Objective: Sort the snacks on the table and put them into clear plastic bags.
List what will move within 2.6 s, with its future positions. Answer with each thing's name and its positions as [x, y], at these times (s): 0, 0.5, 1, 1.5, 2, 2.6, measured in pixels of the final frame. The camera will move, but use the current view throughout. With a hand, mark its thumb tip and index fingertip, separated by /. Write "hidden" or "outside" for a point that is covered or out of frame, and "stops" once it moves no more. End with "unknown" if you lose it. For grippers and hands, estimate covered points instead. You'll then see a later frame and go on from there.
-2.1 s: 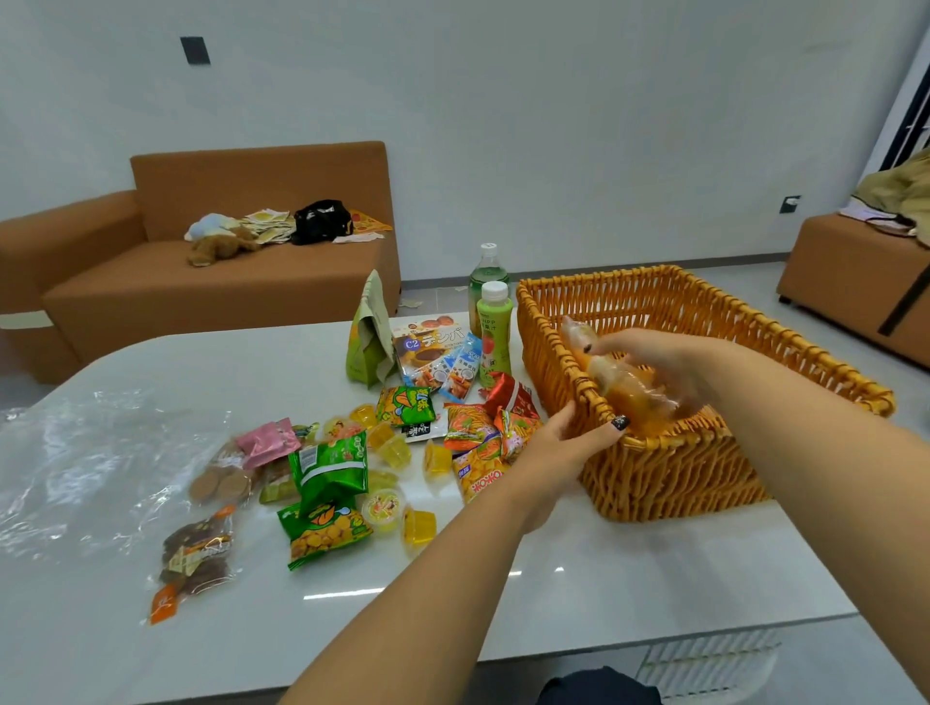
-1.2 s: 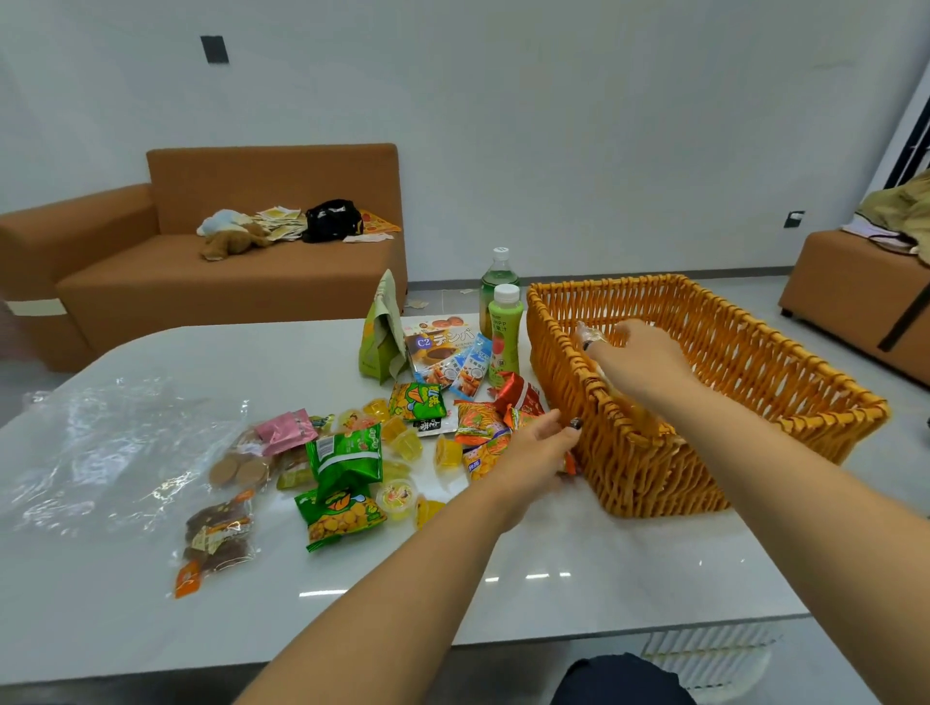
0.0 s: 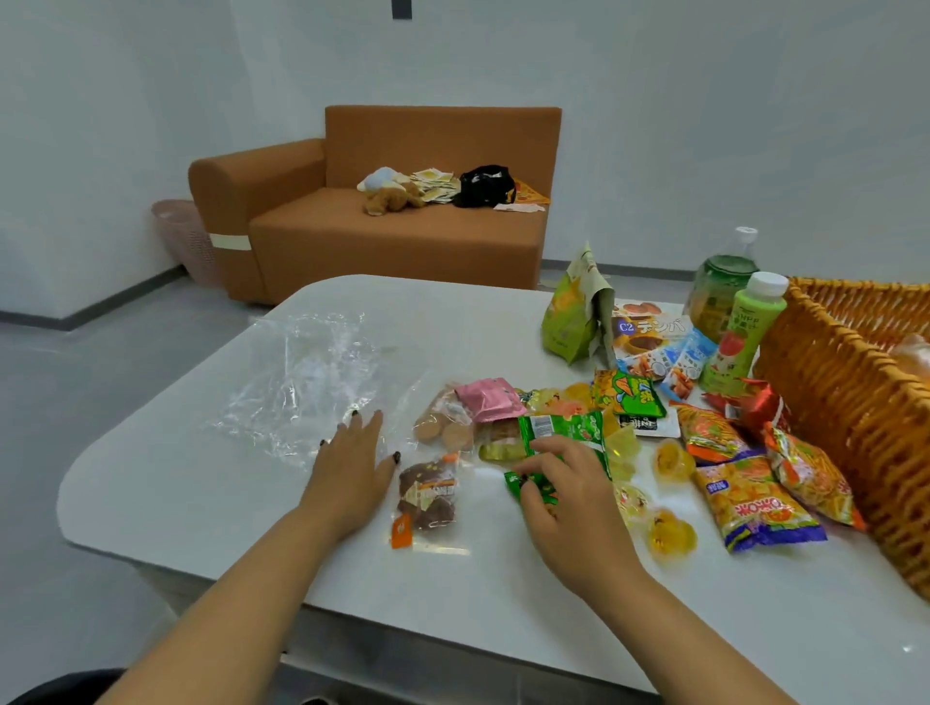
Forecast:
clear plastic bag with white lettering: [312, 385] [437, 347] [528, 407] [555, 466] [546, 482] [557, 455]
left hand: [392, 450]/[375, 407] [390, 409]/[401, 377] [433, 515]/[505, 450] [496, 529]/[431, 401] [457, 468]/[395, 454] [420, 412]/[437, 404]
right hand: [528, 479]/[515, 476] [575, 466]/[564, 455] [665, 410]/[676, 393] [648, 456]/[627, 427] [649, 457]/[630, 421] [640, 442]/[710, 378]

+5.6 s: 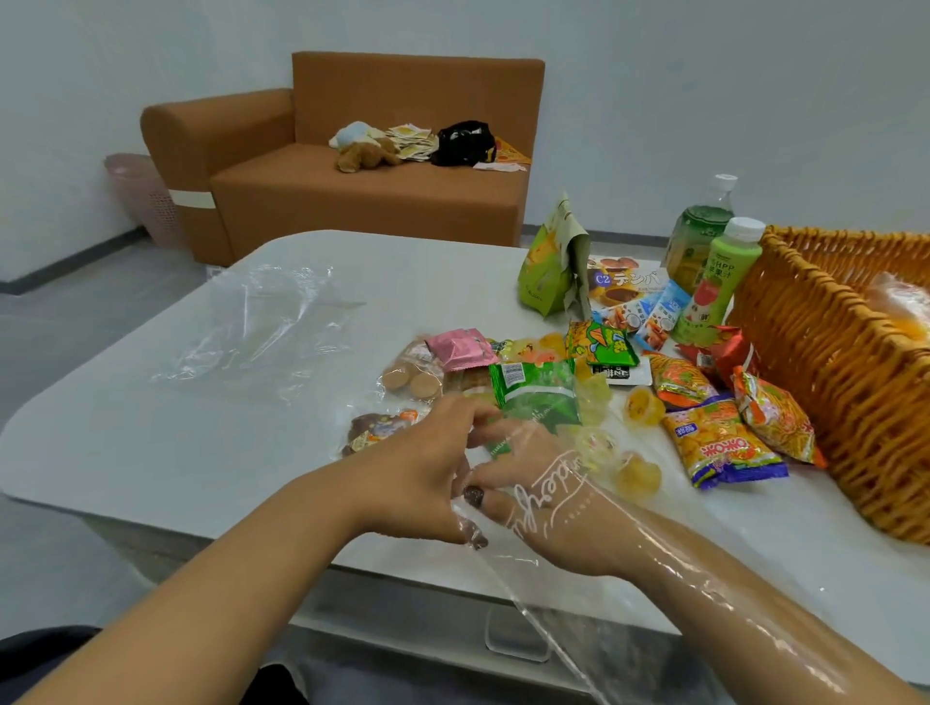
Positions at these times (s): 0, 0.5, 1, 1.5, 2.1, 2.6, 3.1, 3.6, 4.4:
clear plastic bag with white lettering: [625, 545] [638, 524] [629, 522] [634, 517] [501, 403] [518, 389] [501, 379] [499, 378] [539, 403]
orange snack packet: [777, 417] [777, 417] [777, 417] [777, 417] [747, 400] [728, 389] [732, 444] [734, 397] [594, 396]
left hand: [483, 525]/[493, 412] [488, 529]/[505, 414] [487, 563]/[504, 411] [501, 553]/[496, 432] [448, 472]/[415, 395] [463, 460]/[419, 381] [438, 450]/[389, 380] [447, 451]/[393, 374] [473, 465]/[427, 371]
right hand: [473, 495]/[468, 499] [465, 484]/[459, 477] [460, 502]/[459, 443] [471, 521]/[491, 407] [714, 382]/[701, 357] [698, 390]/[740, 365] [693, 407]/[736, 408] [701, 372]/[714, 372] [607, 406]/[591, 383]

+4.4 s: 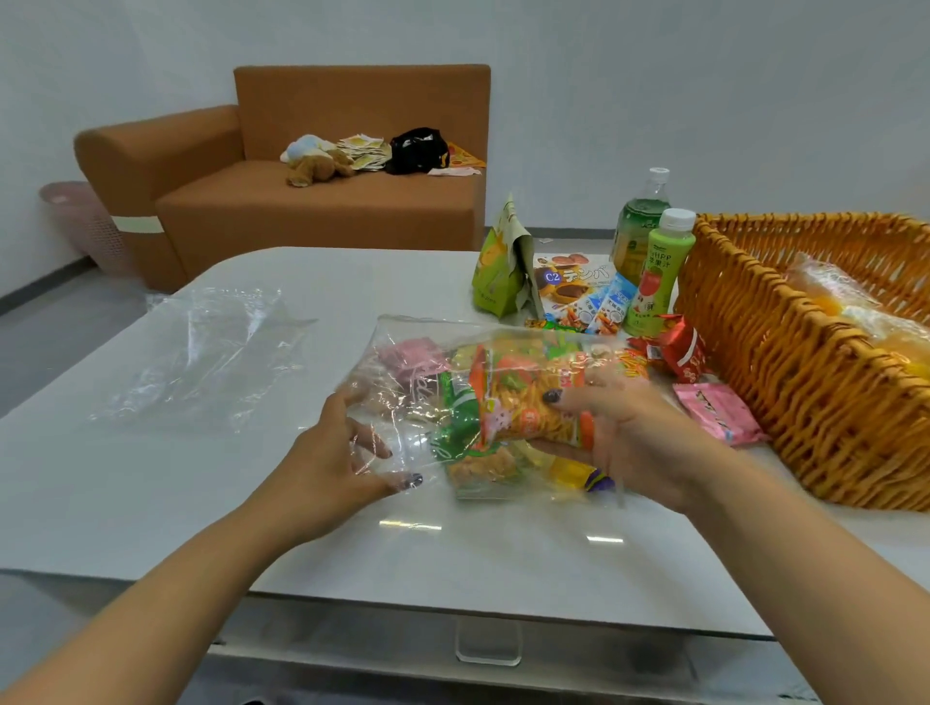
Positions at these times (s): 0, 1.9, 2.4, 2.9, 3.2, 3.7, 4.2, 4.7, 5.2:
clear plastic bag with white lettering: [487, 407] [559, 514] [556, 522] [449, 388] [450, 392] [433, 394] [428, 366] [423, 389] [423, 385]
orange snack packet: [533, 397] [436, 542] [419, 533] [373, 423] [377, 424] [362, 429] [334, 423] [323, 441] [325, 445]
orange snack packet: [625, 363] [625, 363] [625, 363] [625, 363] [616, 364] [614, 360] [559, 360] [595, 476] [590, 334]
left hand: [423, 477]/[373, 386] [418, 397]/[442, 407] [424, 387]/[442, 399] [313, 349]/[334, 349] [317, 344]/[340, 339] [300, 351]/[322, 342] [268, 347]/[294, 339] [264, 353]/[291, 343] [263, 354]/[292, 343]

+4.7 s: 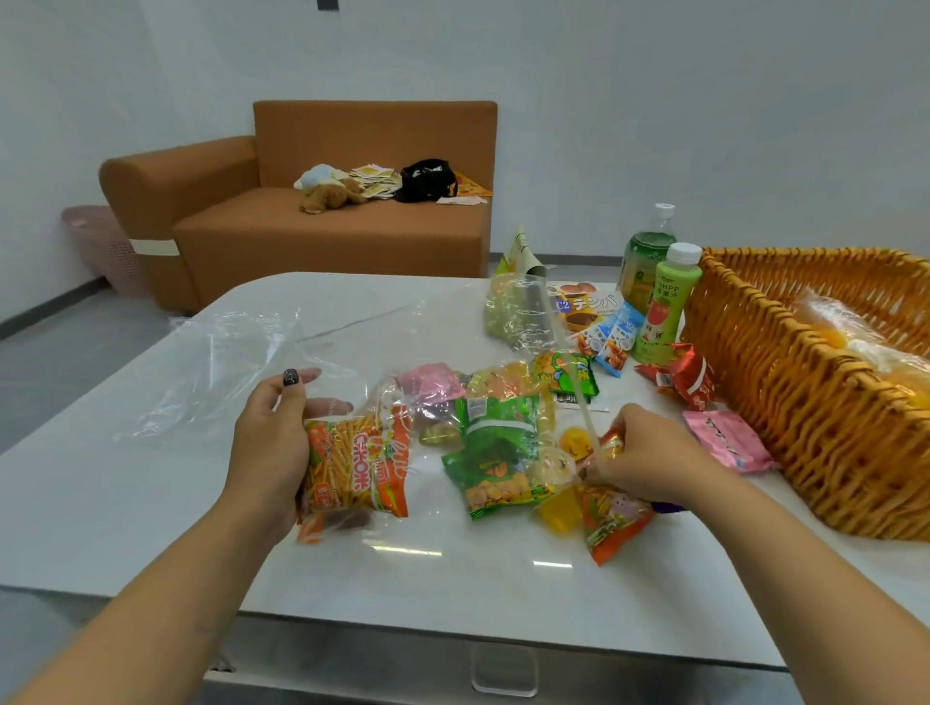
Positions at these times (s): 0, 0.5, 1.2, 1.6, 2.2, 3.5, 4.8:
clear plastic bag with white lettering: [443, 414] [443, 410] [491, 451] [534, 505] [536, 508] [489, 445] [542, 462]
orange snack packet: [355, 464] [356, 468] [401, 495] [422, 548] [442, 562] [417, 499] [460, 526]
orange snack packet: [613, 501] [609, 364] [512, 388] [447, 450] [447, 434] [397, 398] [421, 405]
orange snack packet with purple edges: [666, 504] [666, 504] [666, 504] [666, 504] [666, 504] [630, 408] hidden
left hand: [295, 378]/[319, 368] [293, 378]/[320, 368] [349, 380]/[369, 377] [398, 415]/[421, 406] [436, 419]/[436, 390] [374, 393]/[378, 399] [424, 404]/[435, 405]
right hand: [577, 469]/[608, 441] [636, 371]/[621, 352] [541, 410]/[535, 398] unknown

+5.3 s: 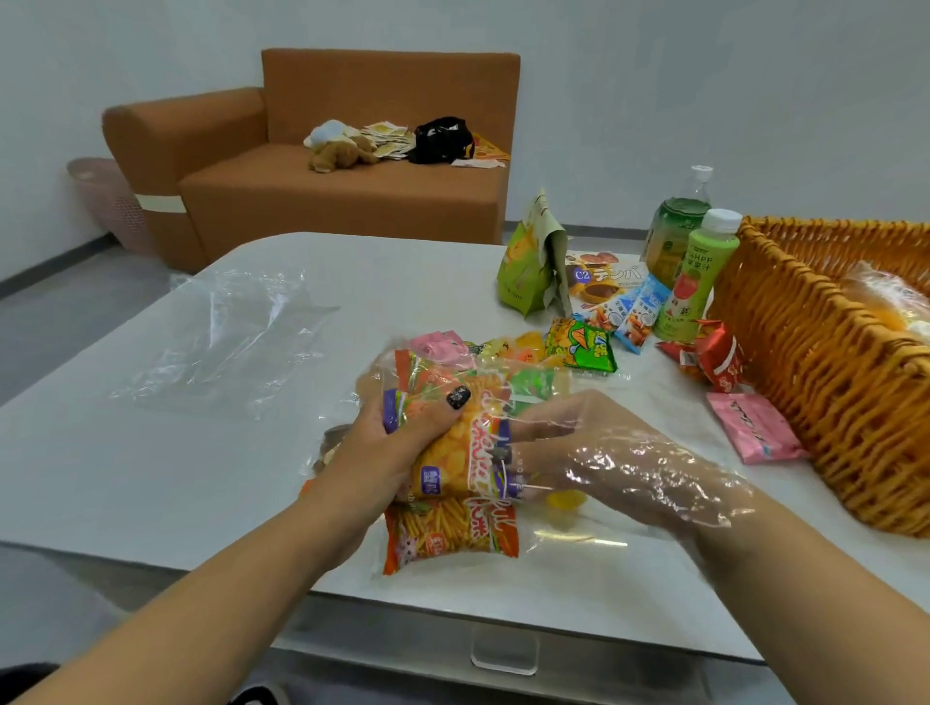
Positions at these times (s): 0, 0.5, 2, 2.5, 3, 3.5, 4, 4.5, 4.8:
clear plastic bag with white lettering: [545, 465] [498, 409] [351, 260] [383, 289] [414, 313] [436, 314] [465, 374] [501, 413] [526, 439]
orange snack packet: [450, 526] [410, 476] [340, 373] [354, 388] [380, 401] [403, 405] [411, 472] [411, 497] [416, 514]
orange snack packet: [436, 378] [388, 345] hidden [255, 336] [288, 337] [310, 330] [366, 328] [387, 337] [410, 350]
orange snack packet with purple edges: [453, 443] [409, 406] [278, 322] [301, 331] [337, 337] [362, 337] [387, 382] [397, 413] [416, 432]
green snack packet: [529, 387] hidden [506, 379] [575, 329] [580, 341] [621, 335] [698, 376] [613, 432] [576, 470]
left hand: [457, 403]/[442, 390] [411, 378]/[412, 384] [244, 300]/[312, 297] [282, 309]/[329, 309] [323, 320]/[368, 319] [350, 321]/[388, 325] [401, 368]/[411, 362] [404, 402]/[405, 373] [431, 431]/[429, 380]

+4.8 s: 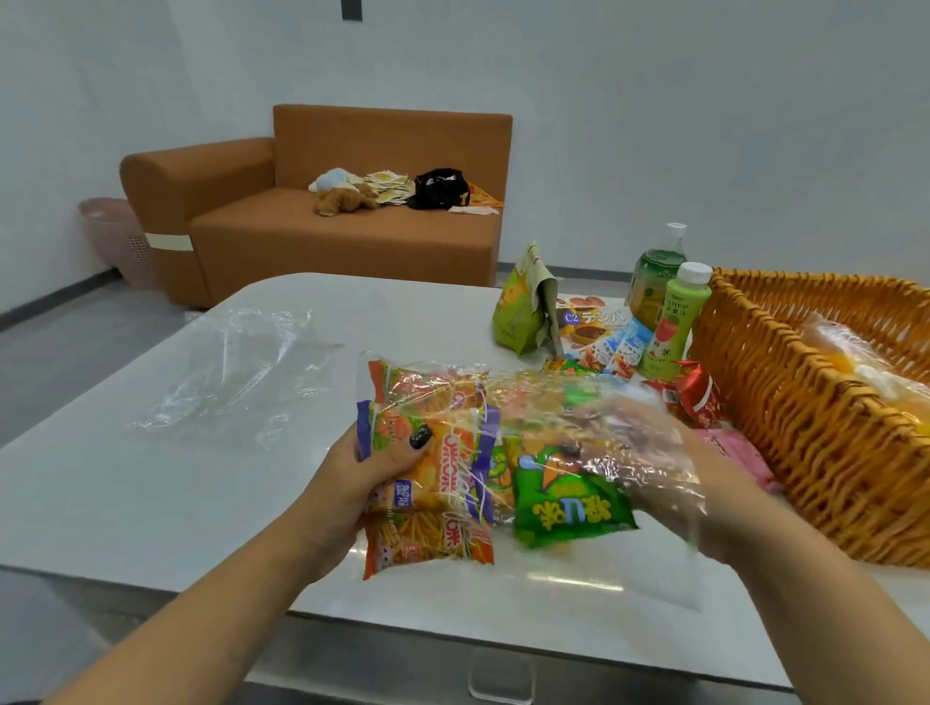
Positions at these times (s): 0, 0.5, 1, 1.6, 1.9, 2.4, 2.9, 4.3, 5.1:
clear plastic bag with white lettering: [523, 468] [512, 482] [511, 497] [404, 382] [384, 388] [407, 412] [466, 434] [462, 398] [486, 385]
orange snack packet: [426, 536] [408, 552] [406, 565] [334, 477] [328, 475] [334, 497] [378, 510] [421, 502] [469, 486]
orange snack packet: [421, 388] [422, 394] [418, 399] [287, 350] [267, 353] [308, 355] [366, 358] hidden hidden
orange snack packet with purple edges: [430, 459] [422, 468] [417, 474] [310, 393] [303, 399] [317, 412] [371, 429] [386, 429] [448, 422]
green snack packet: [567, 490] [517, 536] [503, 530] [406, 406] [395, 401] [417, 433] [468, 451] [504, 441] [496, 431]
green snack packet: [500, 480] [500, 480] [500, 480] [500, 480] [484, 480] [533, 433] [586, 420] [470, 359] [468, 374]
left hand: [443, 458]/[435, 415] [422, 476]/[432, 431] [411, 486]/[449, 449] [289, 378]/[335, 367] [287, 381]/[323, 370] [315, 396]/[342, 388] [357, 413]/[382, 397] [368, 401]/[426, 406] [545, 532]/[452, 373]
right hand: [570, 472]/[559, 420] [496, 497]/[504, 486] [489, 483]/[476, 452] [579, 384]/[561, 371] [479, 464]/[514, 456] [525, 434]/[532, 416] [593, 419]/[555, 395] [587, 329]/[599, 326] [500, 404]/[507, 366]

